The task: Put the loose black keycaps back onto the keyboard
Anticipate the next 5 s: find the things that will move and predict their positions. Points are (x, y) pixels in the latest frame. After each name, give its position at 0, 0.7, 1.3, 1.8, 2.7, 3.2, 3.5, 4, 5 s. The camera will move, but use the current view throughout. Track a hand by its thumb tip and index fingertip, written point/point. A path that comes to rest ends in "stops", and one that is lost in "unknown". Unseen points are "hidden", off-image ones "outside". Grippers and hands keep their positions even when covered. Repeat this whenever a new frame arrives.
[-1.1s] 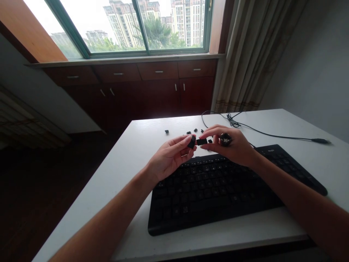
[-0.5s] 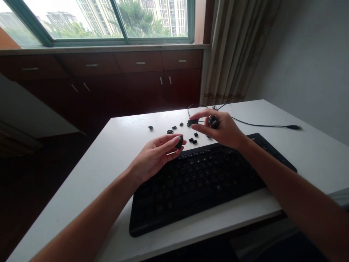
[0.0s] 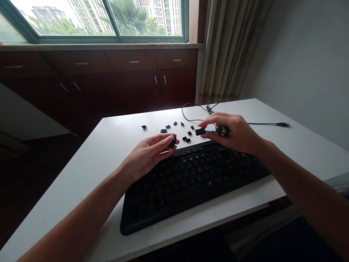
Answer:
wide black keycap: (200, 132) (218, 136) (225, 153) (227, 151) hidden hidden hidden hidden hidden
black-handled screwdriver: (222, 131) (239, 139) (251, 154) (249, 153) (244, 141) (239, 132) (238, 135) (194, 128) (193, 148)
right hand: (205, 136)/(199, 127) (227, 140)/(221, 137) (237, 157)/(231, 156) (236, 157)/(230, 156) (257, 104)/(280, 128) (225, 125)/(243, 144) (223, 128)/(240, 146) (178, 134)/(173, 130) (178, 150)/(176, 143)

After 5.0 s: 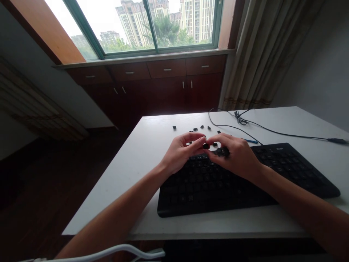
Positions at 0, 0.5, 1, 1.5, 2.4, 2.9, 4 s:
wide black keycap: (206, 146) (202, 151) (190, 170) (190, 172) hidden hidden hidden
small black keycap: hidden hidden hidden hidden (179, 125) (190, 132) (197, 137)
black-handled screwdriver: (224, 152) (223, 157) (209, 180) (209, 178) (194, 153) (214, 142) (216, 145)
left hand: (205, 139)/(205, 138) (198, 134)/(199, 131) (181, 125)/(180, 123) (180, 124)/(180, 122) (178, 123)/(181, 122) (187, 128)/(196, 133) (193, 135)/(198, 132)
right hand: (208, 152)/(207, 144) (209, 158)/(202, 151) (207, 174)/(191, 177) (198, 178)/(192, 177) (166, 151)/(190, 173) (198, 142)/(197, 131) (202, 144)/(198, 135)

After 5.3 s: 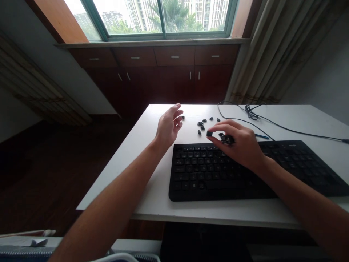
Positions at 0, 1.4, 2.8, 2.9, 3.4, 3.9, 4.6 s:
small black keycap: (209, 134) (204, 138) (205, 139) (204, 139) (223, 138) (291, 149) (290, 149)
black-handled screwdriver: (227, 139) (216, 146) (218, 146) (219, 146) (245, 144) (328, 156) (327, 153)
left hand: (180, 105)/(180, 106) (211, 122)/(209, 127) (184, 108)/(183, 111) (187, 109)/(186, 113) (189, 110)/(188, 114) (196, 120)/(192, 125) (193, 118)/(190, 126)
right hand: (212, 138)/(209, 132) (208, 144)/(203, 137) (208, 143)/(204, 133) (208, 144)/(204, 134) (231, 147)/(226, 145) (302, 157)/(296, 150) (301, 154)/(296, 150)

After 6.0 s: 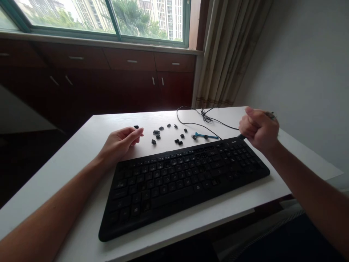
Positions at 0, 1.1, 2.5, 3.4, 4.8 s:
small black keycap: (181, 143) (181, 142) (162, 147) (175, 126) (199, 151)
black-handled screwdriver: (271, 116) (187, 137) (181, 153) (199, 126) (215, 151)
left hand: (144, 131)/(142, 138) (157, 144)/(156, 141) (162, 153)/(164, 147) (159, 146)/(167, 140) (146, 133)/(151, 131)
right hand: (247, 107)/(262, 127) (178, 144)/(181, 143) (175, 151)/(161, 146) (178, 130)/(177, 124) (205, 156)/(199, 152)

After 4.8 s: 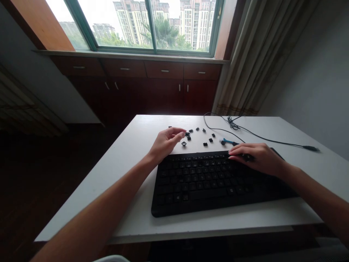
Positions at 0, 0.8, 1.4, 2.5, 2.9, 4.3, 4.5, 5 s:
black-handled screwdriver: (248, 157) (246, 158) (251, 132) (234, 145) (236, 150) (239, 156) (240, 150) (234, 154)
left hand: (186, 132)/(187, 131) (185, 132)/(186, 132) (184, 132)/(185, 132) (192, 148)/(193, 149) (192, 149)/(192, 150) (192, 147)/(192, 149) (184, 139)/(185, 136) (187, 147)/(185, 142)
right hand: (236, 161)/(230, 156) (238, 161)/(228, 158) (228, 126)/(242, 143) (223, 149)/(221, 146) (226, 153)/(221, 152) (228, 159)/(226, 159) (229, 153)/(225, 151) (225, 154)/(221, 153)

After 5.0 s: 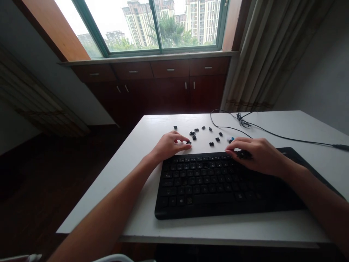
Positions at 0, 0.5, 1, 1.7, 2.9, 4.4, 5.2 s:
small black keycap: (189, 143) (195, 144) (202, 149) (212, 154) (216, 156) (219, 161) (220, 167)
black-handled screwdriver: (243, 154) (243, 154) (284, 125) (243, 159) (242, 163) (245, 168) (248, 172)
left hand: (192, 146)/(190, 142) (195, 147)/(197, 142) (204, 154)/(203, 147) (210, 159)/(214, 151) (214, 162)/(213, 155) (216, 168)/(223, 157) (219, 175)/(224, 161)
right hand: (232, 155)/(228, 153) (233, 155)/(228, 152) (264, 118)/(260, 113) (231, 157)/(223, 151) (224, 164)/(216, 154) (225, 170)/(222, 166) (226, 173)/(223, 171)

